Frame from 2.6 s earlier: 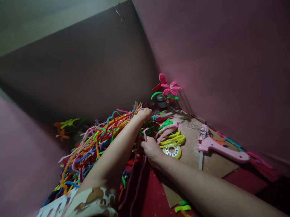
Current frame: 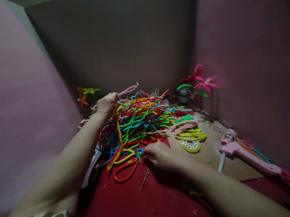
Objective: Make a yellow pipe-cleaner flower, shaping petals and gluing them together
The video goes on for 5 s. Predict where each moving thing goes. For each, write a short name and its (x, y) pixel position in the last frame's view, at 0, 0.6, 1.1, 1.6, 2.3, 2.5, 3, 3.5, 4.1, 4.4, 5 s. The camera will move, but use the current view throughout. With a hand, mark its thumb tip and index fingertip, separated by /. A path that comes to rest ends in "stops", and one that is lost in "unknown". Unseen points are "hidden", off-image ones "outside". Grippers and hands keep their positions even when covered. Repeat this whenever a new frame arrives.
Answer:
kinked pink pipe cleaner: (119, 95) (125, 101) (124, 101) (124, 101) (124, 101) (124, 101) (124, 101) (124, 101) (124, 101) (124, 101) hidden
pale lilac pipe cleaner: hidden hidden hidden (159, 105) (165, 104) (184, 79) (121, 121) (131, 109) (127, 108) (127, 108) (139, 95)
left hand: (119, 98)/(117, 98) (127, 101)/(126, 95) (145, 121)/(143, 111) (136, 115)/(137, 111) (139, 118)/(141, 110) (141, 117)/(141, 110) (142, 107)/(154, 103) (142, 110)/(141, 112) (141, 111)/(141, 109) (141, 112)/(141, 111) (146, 100)/(146, 99)
right hand: (147, 157)/(143, 160) (148, 158)/(146, 160) (159, 122)/(157, 126) (166, 107)/(168, 105) (184, 102)/(185, 102) (231, 65)/(226, 67) (168, 122)/(165, 128) (174, 103)/(172, 104) (165, 103)/(166, 102) (167, 99)/(167, 99) (166, 92)/(165, 92)

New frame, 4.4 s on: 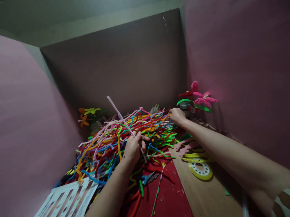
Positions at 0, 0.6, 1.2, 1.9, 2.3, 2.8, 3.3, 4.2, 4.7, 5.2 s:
pale lilac pipe cleaner: (128, 128) (140, 113) (130, 116) (134, 148) (138, 152) (163, 163) (166, 164) (194, 140) (188, 140) (175, 132)
light pink pipe cleaner: hidden (158, 113) (123, 79) (137, 146) (146, 152) (156, 161) (160, 161) (188, 143) (197, 136) (209, 129)
left hand: (143, 132)/(142, 130) (147, 118)/(147, 117) (139, 114)/(142, 113) (137, 144)/(143, 141) (142, 147)/(148, 146) (162, 160)/(171, 169) (157, 159)/(165, 166) (181, 151)/(181, 155) (179, 152)/(181, 152) (166, 138)/(167, 140)
right hand: (169, 115)/(169, 114) (167, 107)/(166, 107) (208, 57)/(198, 63) (173, 135)/(174, 136) (154, 158)/(150, 150) (166, 153)/(163, 153) (170, 150)/(167, 151) (198, 125)/(197, 129) (193, 128)/(197, 131) (204, 118)/(199, 123)

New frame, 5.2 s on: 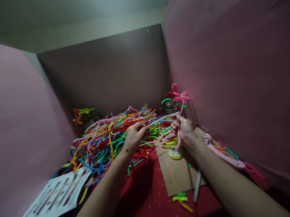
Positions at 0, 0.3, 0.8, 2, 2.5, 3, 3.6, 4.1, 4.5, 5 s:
pale lilac pipe cleaner: (153, 124) (134, 106) (133, 103) (127, 110) stops
light pink pipe cleaner: (179, 121) (176, 122) (173, 125) (124, 144) (140, 136) (139, 136) (131, 133) (124, 140) (124, 135) (125, 143)
light pink pipe cleaner: hidden hidden hidden (152, 118) (152, 116) (172, 94) (126, 126) (125, 142) (122, 138) (124, 144)
left hand: (147, 129)/(147, 131) (127, 109)/(128, 109) (128, 101)/(129, 102) (126, 128)/(129, 132) (146, 123)/(144, 118) (145, 119)/(143, 116) (131, 132)/(132, 127) (125, 134)/(127, 131) (126, 131)/(125, 128) (126, 136)/(127, 134)
right hand: (176, 112)/(173, 117) (174, 114)/(169, 119) (169, 119)/(165, 122) (156, 113)/(157, 113) (156, 117)/(157, 117) (192, 90)/(190, 92) (160, 148)/(162, 156) (152, 157)/(150, 156) (127, 151)/(130, 157) (132, 154)/(132, 156)

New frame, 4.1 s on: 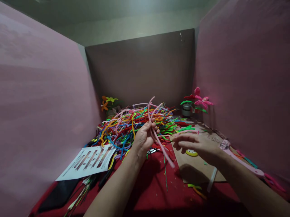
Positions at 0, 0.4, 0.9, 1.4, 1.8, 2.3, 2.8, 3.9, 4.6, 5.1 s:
light pink pipe cleaner: (151, 127) (153, 122) (151, 129) (156, 136) (161, 135) (165, 146) (165, 139) (161, 137) (156, 146) (159, 144)
light pink pipe cleaner: (152, 128) (152, 124) (149, 130) (155, 141) (154, 140) (156, 150) (161, 137) (160, 134) (157, 140) (152, 142)
left hand: (152, 122)/(154, 120) (155, 119)/(154, 117) (153, 124)/(151, 123) (159, 131)/(157, 129) (158, 130)/(157, 129) (164, 137)/(163, 138) (161, 135)/(158, 127) (155, 131)/(156, 131) (153, 127)/(156, 124) (146, 123)/(149, 126)
right hand: (177, 143)/(173, 143) (155, 135)/(156, 140) (156, 139)/(155, 141) (156, 141)/(157, 142) (162, 138)/(162, 138) (161, 146)/(161, 147) (162, 135)/(162, 136) (162, 134)/(159, 137) (159, 146)/(156, 150) (159, 142)/(158, 145)

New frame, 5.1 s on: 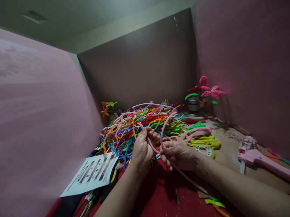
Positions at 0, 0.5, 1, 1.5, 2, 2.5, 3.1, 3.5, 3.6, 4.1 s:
light pink pipe cleaner: (163, 151) (167, 146) (165, 146) (163, 140) (171, 131) (178, 140) (176, 140) (164, 132) (165, 135) (168, 147)
light pink pipe cleaner: (154, 149) (157, 144) (159, 145) (160, 142) (166, 134) (177, 142) (175, 142) (163, 134) (163, 136) (166, 147)
left hand: (145, 126)/(150, 129) (142, 125)/(148, 130) (163, 136)/(161, 138) (166, 137)/(167, 142) (173, 142)/(166, 152) (182, 153)/(169, 161) (178, 150)/(169, 161) (158, 139)/(151, 146) (157, 140)/(149, 147) (162, 148)/(152, 152)
right hand: (162, 148)/(162, 152) (165, 137)/(162, 140) (167, 148)/(161, 139) (165, 141)/(160, 138) (172, 125)/(166, 127) (174, 122)/(169, 127) (176, 121)/(173, 123) (180, 120)/(174, 127) (183, 119)/(176, 132) (188, 160)/(186, 163)

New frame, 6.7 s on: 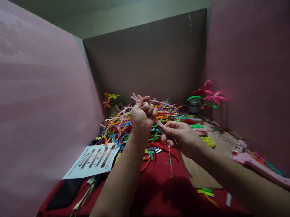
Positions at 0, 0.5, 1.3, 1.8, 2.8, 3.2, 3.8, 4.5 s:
light pink pipe cleaner: (158, 122) (168, 123) (173, 127) (173, 128) (172, 132) (174, 123) (174, 130) (174, 129)
light pink pipe cleaner: (157, 121) (167, 122) (172, 127) (172, 127) (171, 133) (173, 123) (173, 130) (172, 130)
left hand: (139, 94)/(149, 98) (170, 124)/(170, 125) (172, 130)/(176, 126) (171, 132)/(172, 130) (173, 131)/(172, 133) (168, 126)/(167, 126) (174, 133)/(176, 136) (177, 133)/(172, 133)
right hand: (163, 128)/(164, 131) (171, 125)/(171, 131) (176, 129)/(178, 132) (175, 129)/(176, 131) (175, 131)/(174, 134) (176, 126)/(177, 130) (175, 133)/(179, 137) (180, 139)/(177, 141)

